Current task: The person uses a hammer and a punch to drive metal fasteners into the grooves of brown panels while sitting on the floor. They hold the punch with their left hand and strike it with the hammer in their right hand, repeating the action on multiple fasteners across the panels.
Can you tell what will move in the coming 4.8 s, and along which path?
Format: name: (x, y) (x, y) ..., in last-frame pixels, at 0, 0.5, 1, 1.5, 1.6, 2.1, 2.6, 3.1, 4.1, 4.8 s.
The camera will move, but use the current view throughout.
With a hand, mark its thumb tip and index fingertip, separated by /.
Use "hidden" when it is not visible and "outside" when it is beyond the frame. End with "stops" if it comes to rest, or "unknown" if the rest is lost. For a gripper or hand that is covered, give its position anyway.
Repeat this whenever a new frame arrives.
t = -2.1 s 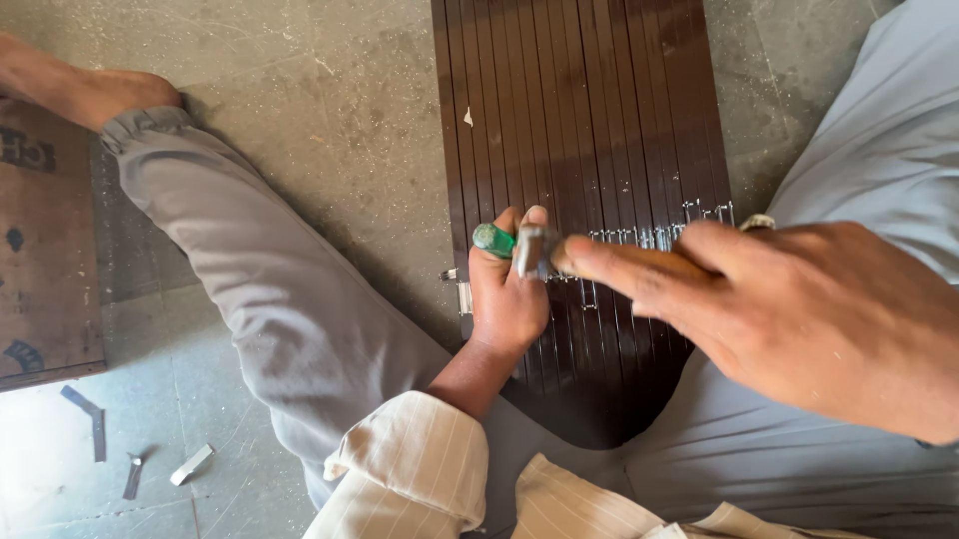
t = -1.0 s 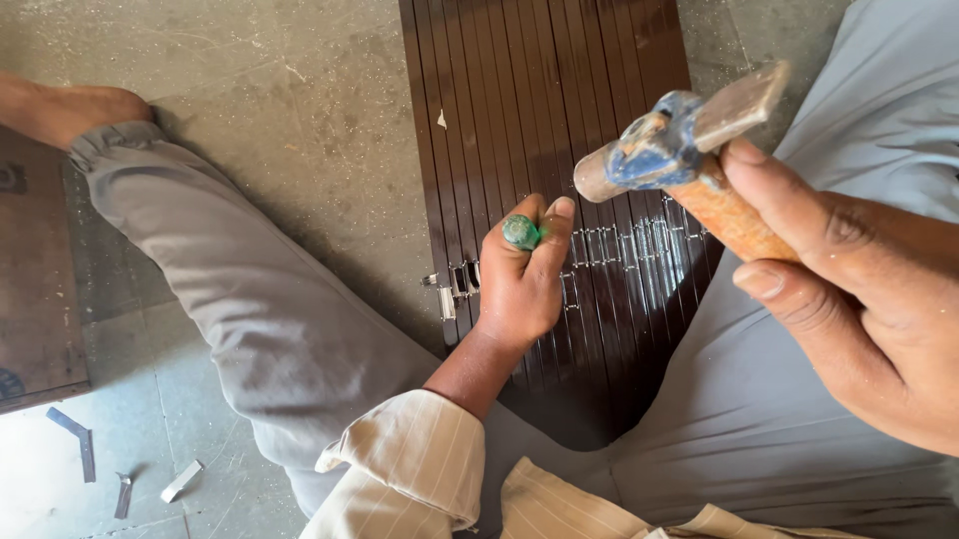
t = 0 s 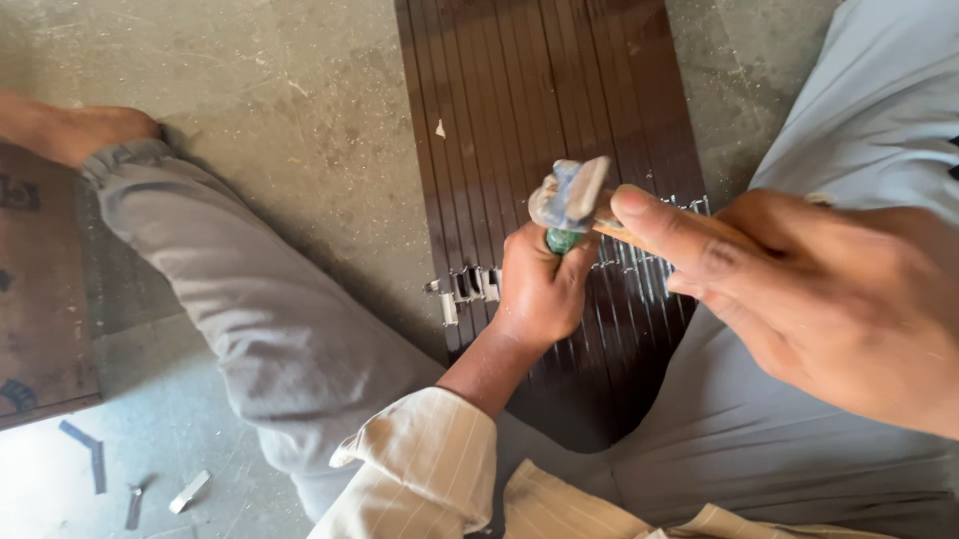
blue-headed hammer with wooden handle: (596, 211) (731, 230) (606, 223) (579, 251) (567, 247) (658, 149) (629, 181) (615, 187) (580, 260) (656, 201)
green-handled screwdriver (punch): (562, 240) (546, 247) (556, 254) (538, 251) (534, 251) (514, 247) (523, 248) (524, 248) hidden (533, 255)
left hand: (585, 236)/(588, 248) (579, 239)/(583, 255) (586, 246)/(590, 258) (564, 254)/(582, 221) (575, 240)/(575, 232) (558, 219)/(538, 260) (568, 220)/(552, 259) (566, 223)/(553, 258) (588, 244)/(583, 251) (578, 237)/(555, 277)
right hand: (713, 314)/(682, 246) (693, 322)/(651, 243) (698, 299)/(652, 224) (669, 326)/(596, 251) (679, 320)/(594, 243) (718, 251)/(708, 147) (695, 269)/(666, 162) (687, 280)/(652, 175) (698, 325)/(621, 265) (718, 286)/(695, 181)

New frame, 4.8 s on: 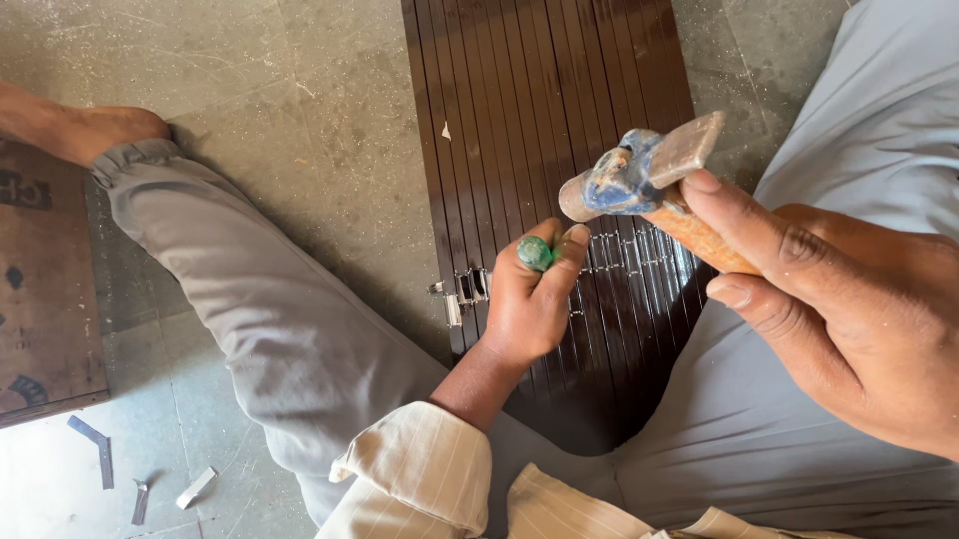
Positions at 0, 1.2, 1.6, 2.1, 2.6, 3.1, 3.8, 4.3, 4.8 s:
blue-headed hammer with wooden handle: (659, 199) (594, 288) (730, 177) (733, 211) (711, 223) (679, 236) (702, 309) (642, 311) (650, 327)
green-handled screwdriver (punch): (536, 253) hidden (519, 248) (558, 271) (569, 284) (566, 285) hidden hidden (587, 282)
left hand: (582, 235)/(558, 276) (599, 254)/(581, 276) (563, 220)/(548, 263) (602, 249)/(572, 287) (613, 263)/(583, 298) (606, 267)/(606, 284) (630, 293)/(623, 281) (629, 307)/(619, 284) (620, 275)/(593, 300)
right hand: (722, 285)/(698, 180) (703, 343)/(665, 303) (789, 301)/(797, 213) (786, 301)/(791, 198) (768, 317)/(763, 211) (747, 331)/(729, 220) (745, 381)/(729, 324) (762, 391)/(703, 311) (740, 382)/(671, 322)

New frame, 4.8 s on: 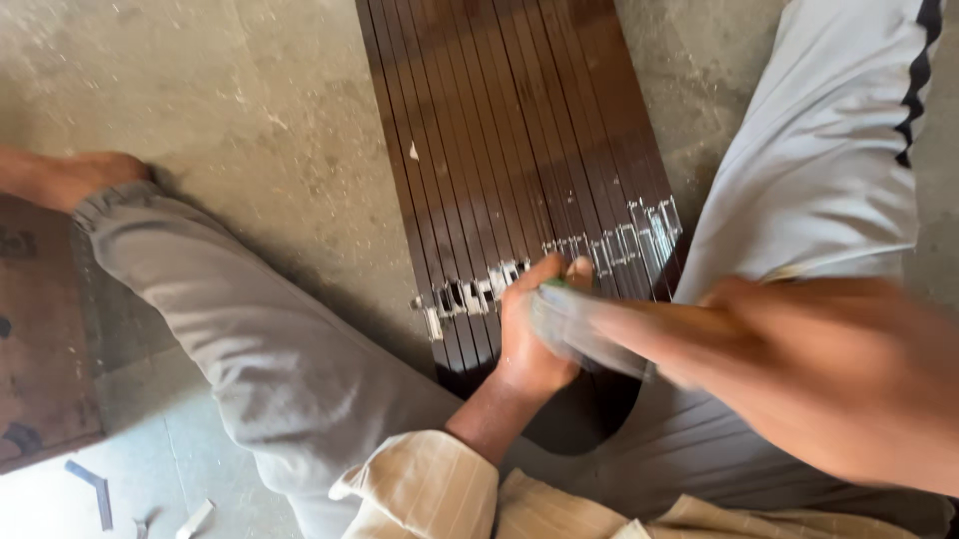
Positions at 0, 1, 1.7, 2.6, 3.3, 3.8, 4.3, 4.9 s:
blue-headed hammer with wooden handle: (607, 322) (663, 266) (661, 264) (750, 314) (703, 310) (673, 307) (679, 286) (857, 167)
green-handled screwdriver (punch): (556, 283) (505, 281) (520, 287) (710, 302) (671, 281) (664, 286) (652, 283) (504, 199)
left hand: (587, 273)/(563, 300) (546, 263)/(543, 291) (557, 281)/(548, 302) (727, 286)/(703, 310) (689, 274)/(672, 289) (682, 278)/(668, 286) (667, 266)/(657, 286) (540, 175)/(536, 227)
right hand: (695, 367)/(623, 316) (733, 350)/(708, 249) (725, 349)/(699, 247) (604, 316)/(556, 245) (534, 288)/(513, 230) (515, 285)/(517, 236) (545, 289)/(567, 249) (819, 268)/(854, 274)

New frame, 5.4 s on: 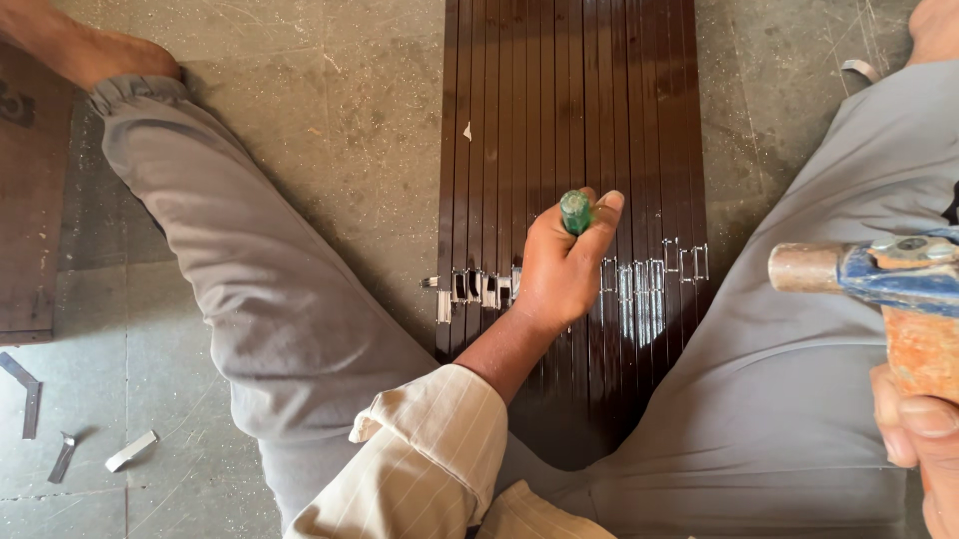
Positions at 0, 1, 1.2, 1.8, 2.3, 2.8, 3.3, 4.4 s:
blue-headed hammer with wooden handle: (917, 299) (675, 235) (716, 260) (740, 222) (733, 249) (800, 220) (741, 227) (803, 226)
green-handled screwdriver (punch): (575, 214) (595, 257) (590, 255) (575, 250) (577, 248) (621, 243) (630, 246) (622, 229)
left hand: (614, 199)/(587, 245) (621, 261)/(631, 267) (629, 253)/(641, 242) (611, 248)/(614, 258) (619, 246)/(623, 256) (657, 248)/(634, 270) (667, 249)/(651, 266) (662, 229)/(641, 256)
right hand: (920, 401)/(906, 424) (747, 339)/(735, 229) (721, 346)/(701, 252) (775, 347)/(796, 246) (760, 350)/(778, 239) (784, 321)/(824, 217) (788, 334)/(780, 226) (835, 336)/(878, 220)

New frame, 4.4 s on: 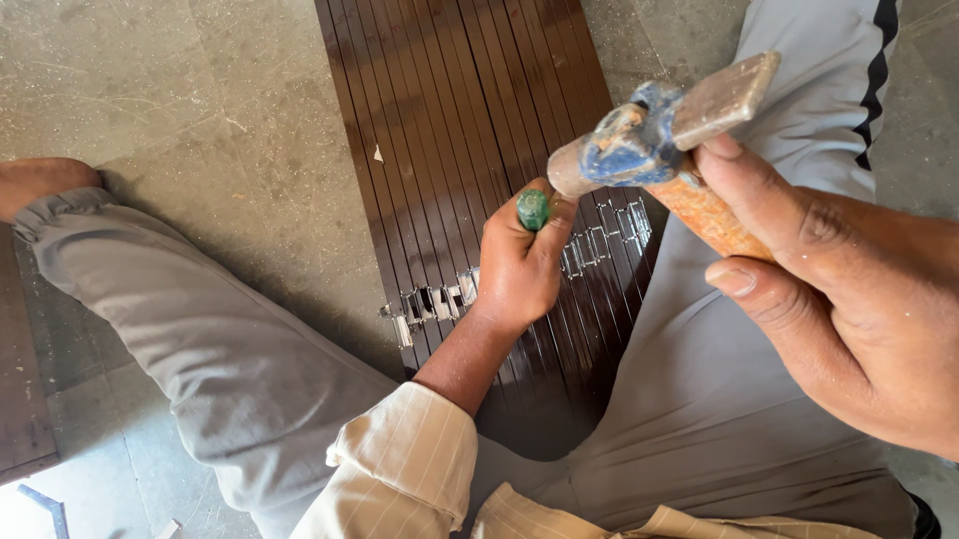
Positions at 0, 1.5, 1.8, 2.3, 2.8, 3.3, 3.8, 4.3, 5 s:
blue-headed hammer with wooden handle: (667, 169) (687, 161) (613, 194) (660, 181) (638, 189) (512, 284) (505, 301) (576, 322) (645, 180)
green-handled screwdriver (punch): (532, 210) (555, 211) (541, 230) (500, 219) (505, 230) (522, 259) (516, 258) (527, 252) (526, 220)
left hand: (569, 198)/(560, 230) (585, 207)/(585, 223) (571, 214)/(575, 225) (543, 199)/(520, 245) (548, 213)/(528, 254) (561, 254)/(545, 268) (555, 248)/(541, 270) (565, 246)/(557, 266) (571, 206)/(583, 211)
right hand: (735, 271)/(727, 146) (682, 279)/(640, 189) (690, 278)/(636, 179) (709, 274)/(706, 168) (690, 279)/(676, 170) (626, 316)/(530, 269) (661, 347)/(574, 306) (642, 336)/(557, 288) (715, 264)/(692, 157)

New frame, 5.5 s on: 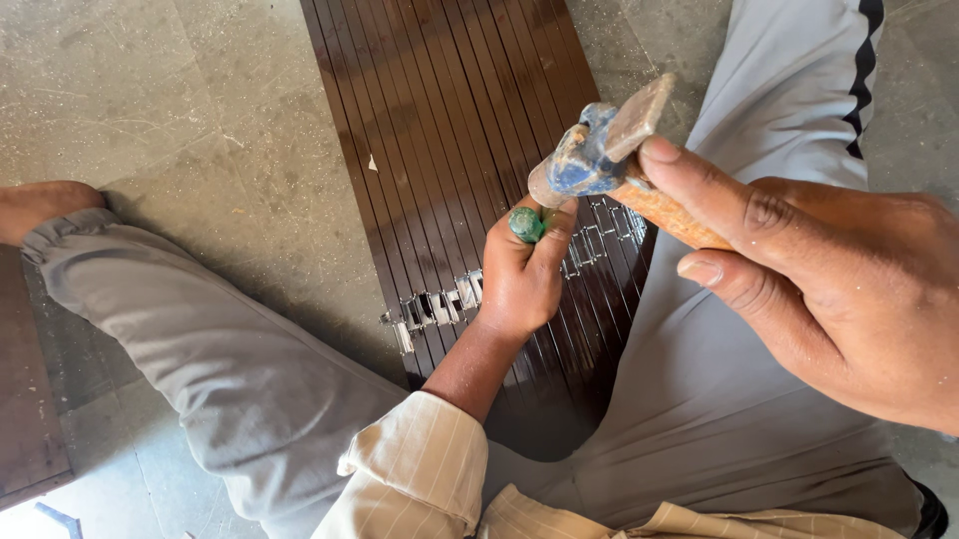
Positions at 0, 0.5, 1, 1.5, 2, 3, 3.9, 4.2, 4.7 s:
blue-headed hammer with wooden handle: (622, 177) (645, 191) (750, 190) (605, 215) (666, 189) (685, 163) (758, 165) (652, 212) (666, 188)
green-handled screwdriver (punch): (526, 225) (561, 222) (547, 217) (551, 239) (531, 227) (607, 206) (577, 213) (570, 220) (562, 223)
left hand: (570, 210)/(583, 202) (595, 214)/(600, 213) (579, 217)/(591, 218) (579, 232)/(586, 232) (573, 215)/(564, 246) (638, 213)/(625, 210) (617, 209)/(586, 241) (615, 208)/(613, 213) (600, 213)/(614, 207)
right hand: (696, 264)/(664, 151) (722, 282)/(689, 187) (683, 301)/(634, 217) (692, 297)/(638, 197) (718, 281)/(709, 175) (749, 246)/(727, 156) (800, 262)/(826, 168) (742, 290)/(721, 218) (730, 299)/(678, 215)

